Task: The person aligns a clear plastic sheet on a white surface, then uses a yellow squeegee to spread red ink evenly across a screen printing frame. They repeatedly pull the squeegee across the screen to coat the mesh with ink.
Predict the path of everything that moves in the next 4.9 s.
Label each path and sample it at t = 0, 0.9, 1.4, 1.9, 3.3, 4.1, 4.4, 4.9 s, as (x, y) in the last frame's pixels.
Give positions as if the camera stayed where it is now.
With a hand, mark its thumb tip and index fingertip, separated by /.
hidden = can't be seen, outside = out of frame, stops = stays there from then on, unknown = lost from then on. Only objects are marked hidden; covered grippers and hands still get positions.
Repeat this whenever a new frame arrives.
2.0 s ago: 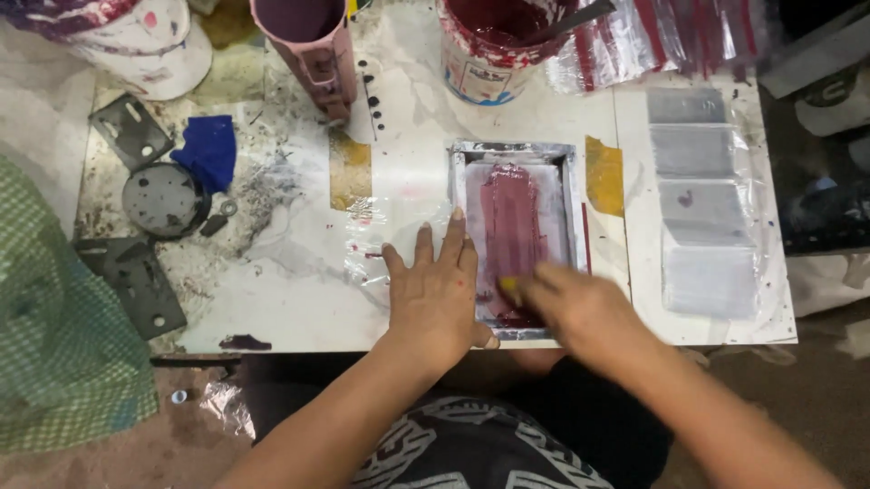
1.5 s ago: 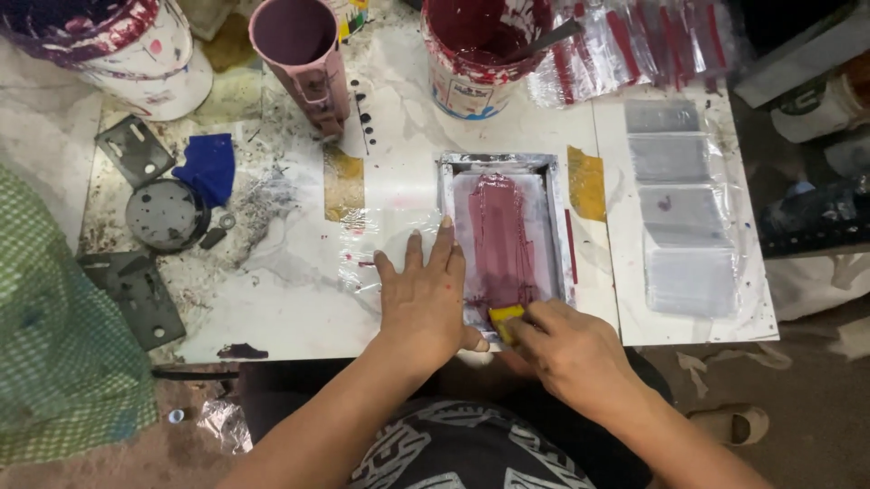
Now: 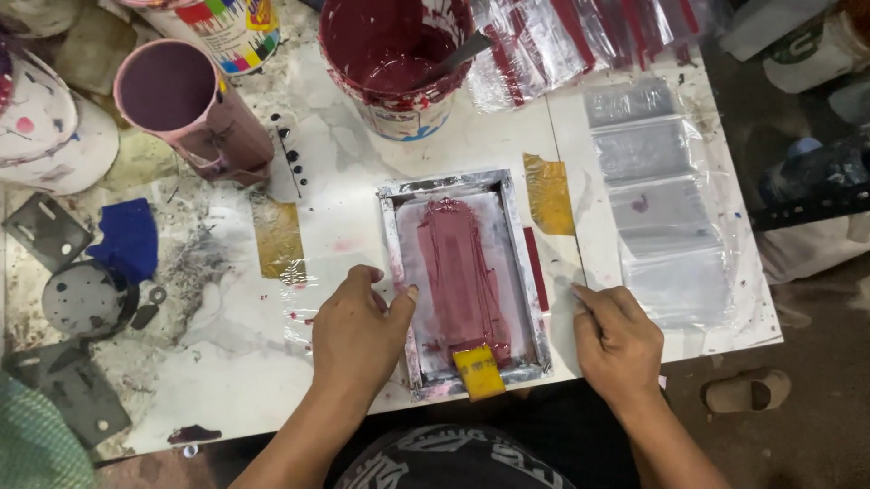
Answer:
metal screen printing frame: (461, 283) (463, 282) (463, 281) (462, 282) (388, 307) (388, 297) stops
clear plastic sheet with red stripes: (546, 269) (548, 269) (547, 269) (548, 268) (500, 275) stops
left hand: (409, 290)/(381, 281) (411, 296)/(388, 288) (404, 297)/(390, 291) (397, 296)/(389, 289) (322, 322)/(310, 315) (324, 311)/(312, 319) stops
right hand: (587, 305)/(576, 285) (588, 307)/(566, 298) (584, 306)/(563, 300) (581, 307)/(562, 301) (583, 310)/(570, 300) (588, 311)/(566, 291) stops

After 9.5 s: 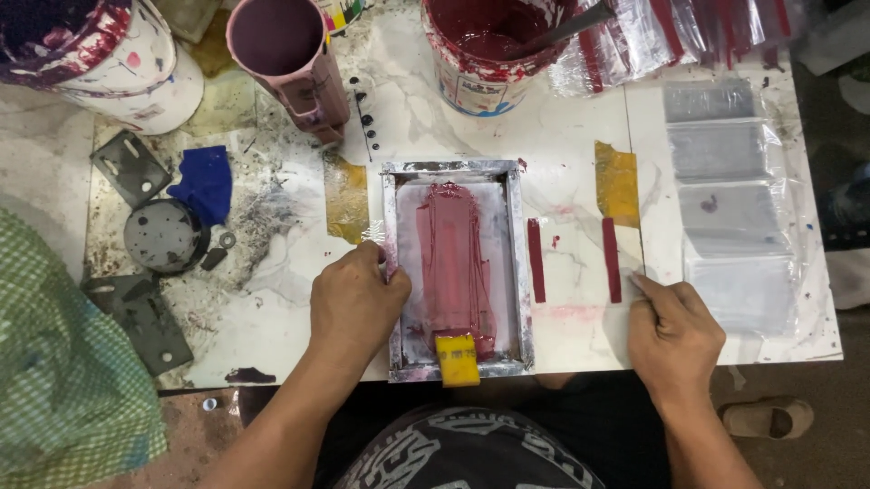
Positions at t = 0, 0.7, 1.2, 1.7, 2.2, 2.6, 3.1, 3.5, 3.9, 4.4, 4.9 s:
left hand: (392, 276)/(380, 276) (397, 274)/(386, 277) (400, 274)/(387, 281) (398, 274)/(388, 281) (401, 271)/(389, 278) (401, 271)/(388, 279) (400, 272)/(389, 275) (399, 273)/(386, 279) (400, 274)/(386, 280) (405, 271)/(388, 275) (408, 268)/(382, 246)

